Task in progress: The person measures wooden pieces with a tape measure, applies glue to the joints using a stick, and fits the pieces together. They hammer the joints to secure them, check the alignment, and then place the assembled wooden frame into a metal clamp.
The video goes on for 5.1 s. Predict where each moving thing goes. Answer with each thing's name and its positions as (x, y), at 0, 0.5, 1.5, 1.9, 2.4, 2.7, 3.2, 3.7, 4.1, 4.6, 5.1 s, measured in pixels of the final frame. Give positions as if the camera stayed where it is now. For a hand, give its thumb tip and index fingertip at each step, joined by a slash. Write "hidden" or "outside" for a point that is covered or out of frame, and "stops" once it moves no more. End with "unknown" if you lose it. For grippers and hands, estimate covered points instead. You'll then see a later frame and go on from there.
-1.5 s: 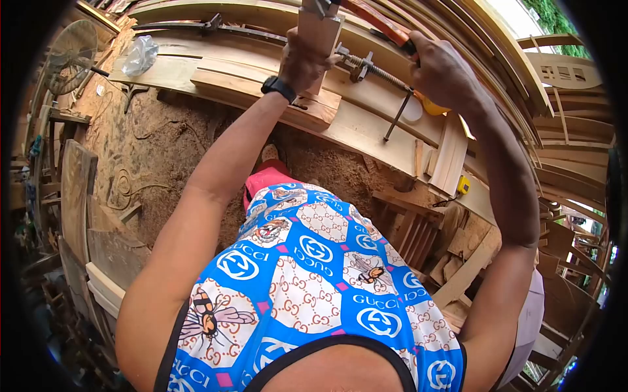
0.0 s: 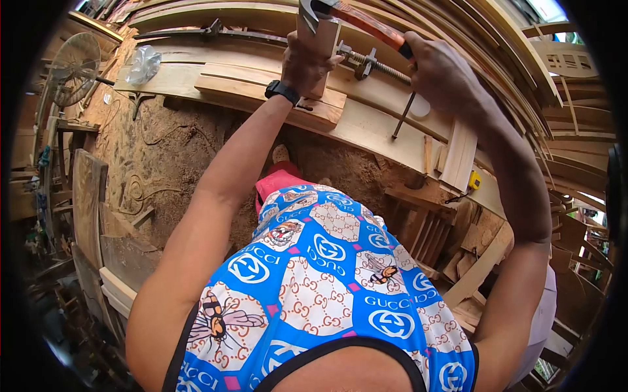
claw hammer with orange and black handle: (378, 31) (388, 24) (394, 45) (386, 143) (377, 136) (379, 144) stops
wooden leg with mortise slots: (263, 98) (263, 98) (263, 98) (271, 100) (271, 102) (270, 111) outside outside outside outside outside
left hand: (341, 59)/(313, 33) (341, 59)/(309, 31) (335, 71)/(311, 43) (255, 80)/(248, 99) (264, 82)/(251, 95) (252, 99)/(253, 98) outside outside outside outside outside
right hand: (415, 60)/(411, 47) (426, 51)/(418, 35) (423, 78)/(425, 70) (384, 155)/(390, 153) (367, 143)/(375, 128) (336, 130)/(339, 129) outside outside (391, 15)/outside (372, 35)/(381, 3) (365, 45)/(374, 11)

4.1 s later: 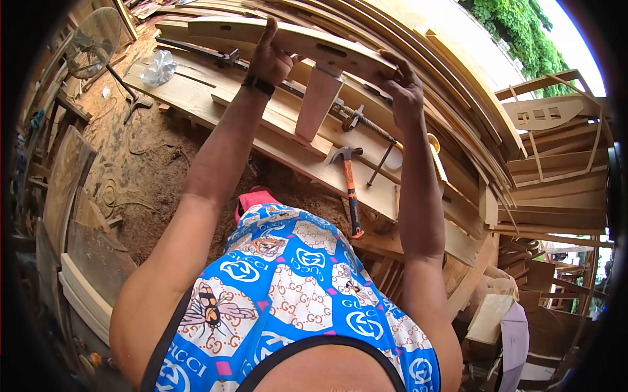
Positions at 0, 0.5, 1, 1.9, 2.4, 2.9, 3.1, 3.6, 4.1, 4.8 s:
flat wooden rail with tenons: (318, 103) (318, 103) (318, 103) (318, 103) (324, 104) (326, 72) (329, 55) (293, 48) (282, 58) (295, 92)
wooden leg with mortise slots: (297, 41) (297, 41) (300, 41) (307, 44) (301, 43) outside outside (378, 34) (355, 93) (325, 130)
wooden leg with mortise slots: (274, 121) (274, 121) (274, 121) (274, 121) (272, 116) (291, 139) (327, 149) (184, 149) (175, 109) (229, 104)
left hand: (272, 19)/(289, 18) (271, 24)/(280, 19) (274, 25)/(279, 22) (279, 37)/(289, 40) (343, 115)/(325, 91) (353, 72)/(336, 67) (331, 17)/(326, 28) (323, 0)/(356, 48) (280, 10)/(308, 55) (250, 65)/(239, 67)
right hand: (381, 77)/(381, 52) (364, 91)/(375, 68) (358, 98)/(369, 73) (367, 96)/(383, 72) (345, 160)/(357, 142) (374, 169)/(376, 160) (342, 167)/(342, 157) (329, 88)/(356, 57) (326, 103)/(335, 94) (312, 127)/(326, 134)

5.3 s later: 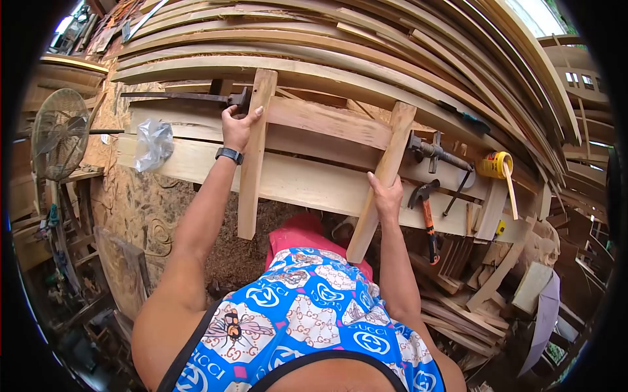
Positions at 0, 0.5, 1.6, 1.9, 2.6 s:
flat wooden rail with tenons: (329, 122) (336, 123) (345, 129) (345, 132) (341, 127)
wooden leg with mortise slots: (254, 153) (257, 155) (264, 160) (265, 162) (261, 159)
left hand: (261, 107)/(237, 104) (280, 90)/(263, 82) (282, 99)/(261, 87) (282, 103)/(262, 92) (273, 91)/(263, 86)
right hand: (370, 172)/(383, 169) (376, 166)/(401, 156) (393, 150)/(423, 140) (393, 153)/(424, 144) (413, 149)/(419, 135)

